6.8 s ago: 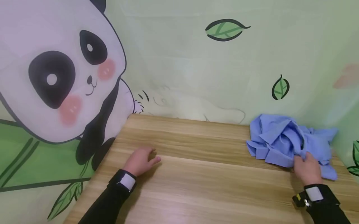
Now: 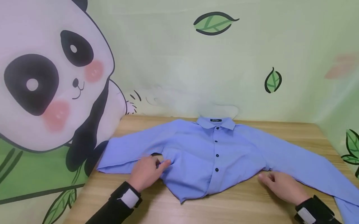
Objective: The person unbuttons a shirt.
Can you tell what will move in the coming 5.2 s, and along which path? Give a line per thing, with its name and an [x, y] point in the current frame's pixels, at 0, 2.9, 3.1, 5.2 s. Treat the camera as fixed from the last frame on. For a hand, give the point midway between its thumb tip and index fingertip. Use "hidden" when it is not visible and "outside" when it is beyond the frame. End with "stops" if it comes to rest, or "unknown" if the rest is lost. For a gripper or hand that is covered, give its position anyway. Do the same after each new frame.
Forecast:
light blue button-up shirt: [214, 159] [214, 168] stops
left hand: [167, 158] [162, 157] [162, 153] [160, 178]
right hand: [252, 171] [270, 174] [252, 162] [241, 202]

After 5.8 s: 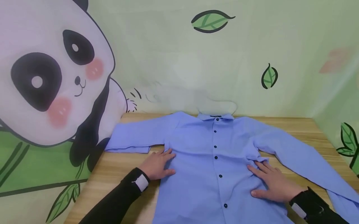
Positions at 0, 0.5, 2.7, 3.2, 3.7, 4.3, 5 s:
light blue button-up shirt: [217, 167] [216, 165] [217, 165] [216, 164] [216, 164] [216, 163] [214, 178]
left hand: [174, 159] [141, 152] [125, 155] [156, 138] [150, 136] [177, 138] [172, 156]
right hand: [242, 175] [295, 171] [303, 159] [290, 154] [276, 146] [240, 139] [253, 158]

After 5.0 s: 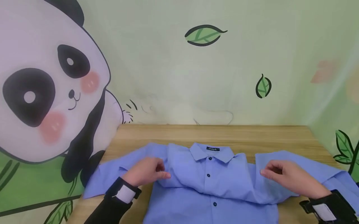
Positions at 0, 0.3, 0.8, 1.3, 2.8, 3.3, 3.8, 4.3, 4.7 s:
left hand: [168, 167] [193, 148] [202, 163] [207, 154] [208, 155] [209, 157] stops
right hand: [251, 168] [217, 152] [206, 166] [208, 154] [207, 153] [211, 154] [210, 154] [214, 159] [211, 156]

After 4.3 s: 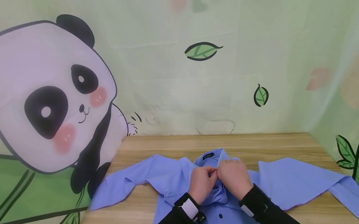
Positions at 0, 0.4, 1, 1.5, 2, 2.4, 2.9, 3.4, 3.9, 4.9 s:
left hand: [213, 166] [212, 166] [209, 163] [198, 153] [213, 160] [216, 165] [208, 160] [212, 163] [211, 164] [205, 168]
right hand: [217, 166] [214, 163] [213, 161] [225, 151] [218, 146] [218, 146] [211, 164] [212, 162] [214, 160] [211, 165]

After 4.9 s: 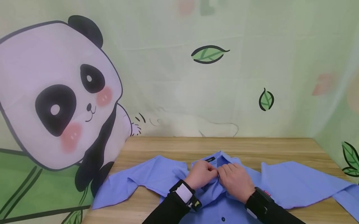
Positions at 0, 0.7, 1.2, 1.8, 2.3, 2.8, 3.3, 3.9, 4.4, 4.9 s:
left hand: [209, 170] [209, 171] [213, 163] [218, 158] [216, 169] [215, 166] [212, 164] [215, 169] [212, 163] [213, 164]
right hand: [215, 167] [216, 171] [219, 165] [221, 154] [217, 154] [215, 166] [217, 165] [218, 163] [214, 165] [216, 163]

